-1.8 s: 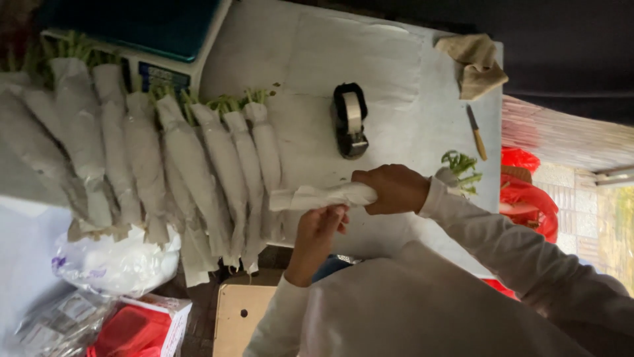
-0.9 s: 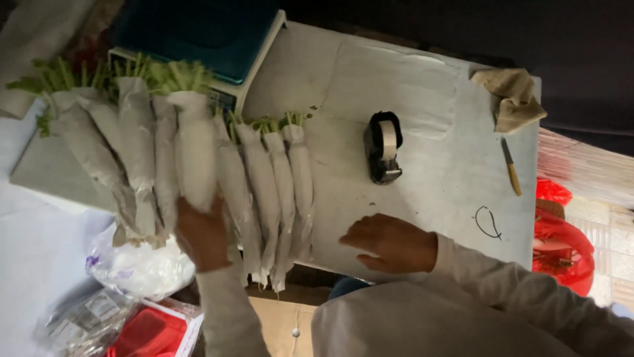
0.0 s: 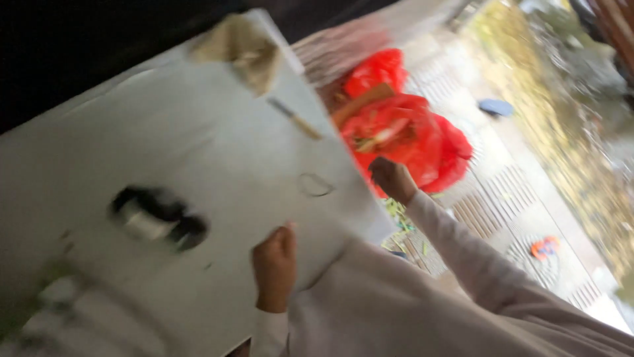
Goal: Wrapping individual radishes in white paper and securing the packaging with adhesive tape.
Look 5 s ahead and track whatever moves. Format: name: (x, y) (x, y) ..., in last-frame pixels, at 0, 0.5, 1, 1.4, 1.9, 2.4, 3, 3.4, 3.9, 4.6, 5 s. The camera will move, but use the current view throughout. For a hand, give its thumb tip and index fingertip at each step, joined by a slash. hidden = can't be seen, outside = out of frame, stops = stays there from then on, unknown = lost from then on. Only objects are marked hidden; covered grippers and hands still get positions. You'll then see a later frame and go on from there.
white radish with green stalks: hidden (370, 148) (394, 139) (421, 128) (401, 152) (266, 179) (223, 195) (303, 188) (345, 175) (410, 177) (451, 158)
white wrapping paper sheet: (157, 119) (157, 119) (157, 119) (157, 119) (157, 119) (157, 119) (157, 119) (157, 119) (157, 119) (104, 60) (209, 136)
left hand: (288, 233)/(290, 248) (321, 253)/(315, 277) unknown
right hand: (382, 177)/(367, 175) (360, 152)/(356, 154) (374, 137)/(369, 145) (425, 137)/(412, 136) (404, 224)/(362, 217) (364, 226)/(367, 219) (427, 226)/(404, 205) (310, 206)/(300, 161) (347, 187)/(339, 162) (413, 188)/(410, 162) (455, 169)/(456, 140)

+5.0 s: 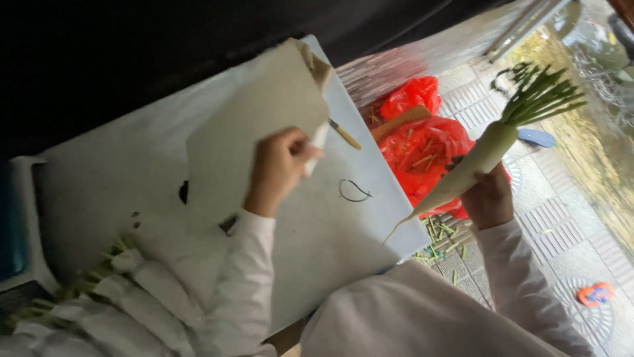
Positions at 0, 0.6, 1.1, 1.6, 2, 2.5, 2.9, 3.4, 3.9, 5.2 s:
white radish with green stalks: (471, 169) (550, 184) (492, 172) (360, 191) (354, 197) (379, 175) (352, 195) (340, 225) (354, 222) (333, 208)
white wrapping paper sheet: (256, 134) (355, 173) (357, 176) (350, 173) (344, 182) (339, 197) (337, 206) (326, 220) stops
left hand: (316, 150)/(308, 149) (387, 217)/(374, 206) (294, 194)/(273, 190) (306, 212)/(287, 208) (296, 231)/(299, 232) (299, 237)/(296, 237) (294, 235)/(290, 239) (282, 249)/(263, 238) (312, 223)/(302, 221) (293, 227)/(290, 220)
right hand: (474, 178)/(476, 151) (565, 188)/(549, 166) (509, 168)/(491, 159) (372, 184)/(372, 178) (363, 189)/(365, 185) (384, 172)/(385, 165) (364, 209)/(345, 175) (355, 233)/(326, 215) (366, 211)/(335, 219) (333, 231)/(338, 191)

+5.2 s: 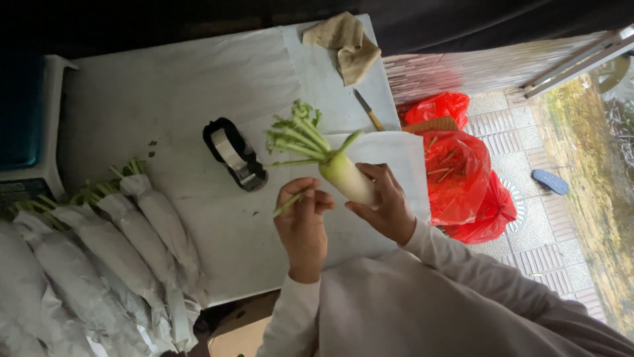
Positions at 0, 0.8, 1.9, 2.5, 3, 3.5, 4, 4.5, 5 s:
white radish with green stalks: (352, 182) (314, 195) (344, 203) (343, 200) (339, 192) (335, 188) (341, 183) (340, 176) (321, 172)
left hand: (309, 189)/(308, 182) (495, 265)/(536, 211) (309, 235)/(299, 227) (308, 216)/(303, 215) (322, 192)/(319, 191) (308, 173)/(312, 165) (329, 187)/(331, 179) (330, 175)/(329, 168) (337, 154)/(322, 154)
right hand: (346, 204)/(361, 167) (318, 213)/(319, 177) (352, 214)/(336, 195) (346, 211)/(347, 205) (344, 203)/(338, 196) (357, 200)/(348, 178) (352, 193)/(345, 171) (350, 182)/(339, 155) (345, 202)/(336, 178)

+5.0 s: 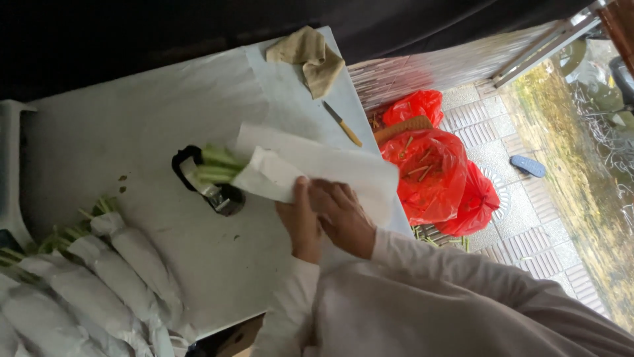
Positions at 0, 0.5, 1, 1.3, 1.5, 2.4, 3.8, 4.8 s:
white radish with green stalks: (292, 186) (316, 199) (361, 144) (356, 151) (360, 152) (364, 183) (343, 199) (341, 183)
white wrapping paper sheet: (317, 177) (351, 196) (346, 169) (349, 155) (352, 157) (345, 192) (339, 207) (340, 185)
left hand: (304, 167)/(291, 167) (331, 214)/(323, 189) (310, 160)/(311, 159) (351, 181)/(329, 166) (353, 185)/(323, 167) (336, 167)/(329, 179) (353, 213)/(348, 164) (324, 243)/(313, 223)
right hand: (321, 213)/(308, 190) (364, 140)/(335, 119) (349, 134)/(351, 110) (359, 126)/(367, 106) (364, 124)/(372, 113) (376, 154)/(376, 118) (372, 187)/(362, 159) (335, 151)/(334, 149)

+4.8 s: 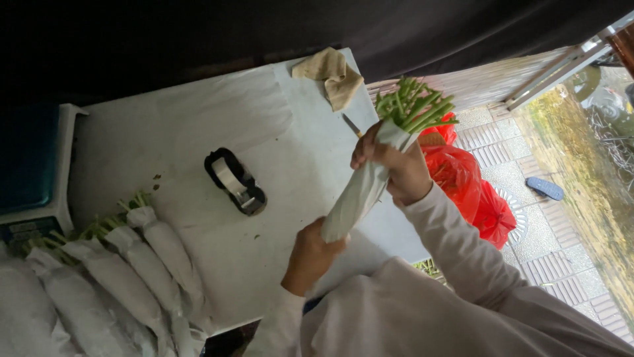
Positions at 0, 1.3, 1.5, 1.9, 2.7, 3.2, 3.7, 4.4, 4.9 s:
white radish with green stalks: (365, 186) (309, 173) (316, 160) (279, 196) (269, 233) (315, 212) (327, 219) (288, 206) (283, 211)
white wrapping paper sheet: (362, 191) (309, 180) (317, 169) (285, 204) (275, 240) (322, 218) (327, 219) (291, 205) (287, 211)
left hand: (345, 246)/(335, 228) (319, 271)/(323, 272) (279, 266)/(284, 273) (267, 206)/(259, 199) (252, 208)/(250, 202) (254, 226)/(263, 218) (261, 226)/(258, 213) (269, 241)/(255, 243) (261, 228)/(252, 219)
right hand: (364, 153)/(362, 151) (290, 189)/(288, 183) (302, 167)/(300, 161) (276, 206)/(272, 202) (272, 255)/(264, 252) (308, 229)/(302, 216) (333, 237)/(322, 224) (299, 223)/(290, 216) (296, 227)/(285, 225)

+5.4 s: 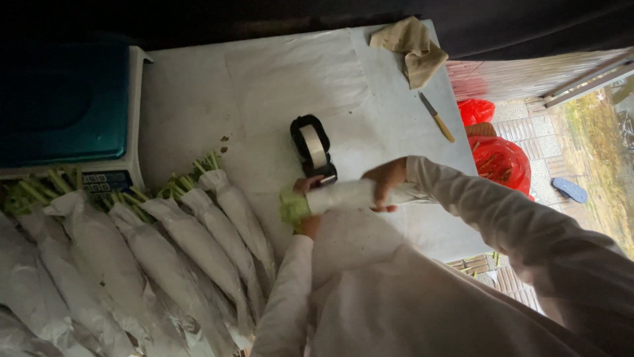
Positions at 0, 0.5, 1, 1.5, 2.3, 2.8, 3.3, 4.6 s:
white radish with green stalks: (362, 193) (372, 206) (369, 211) (383, 220) (392, 124) (389, 166) (373, 215) (370, 202)
white wrapping paper sheet: (366, 193) (375, 205) (372, 210) (388, 218) (389, 131) (383, 169) (368, 215) (365, 199)
left hand: (326, 183)/(319, 174) (330, 190)/(328, 198) (327, 192)/(322, 209) (342, 211)/(344, 216) (403, 224)/(398, 196) (344, 210)/(333, 191) (333, 224)/(334, 218) (322, 188)/(318, 180)
right hand: (378, 211)/(368, 210) (384, 221)/(365, 213) (381, 225)/(361, 213) (399, 236)/(361, 205) (382, 141)/(380, 123) (385, 173)/(379, 165) (376, 233)/(351, 200) (372, 225)/(357, 218)

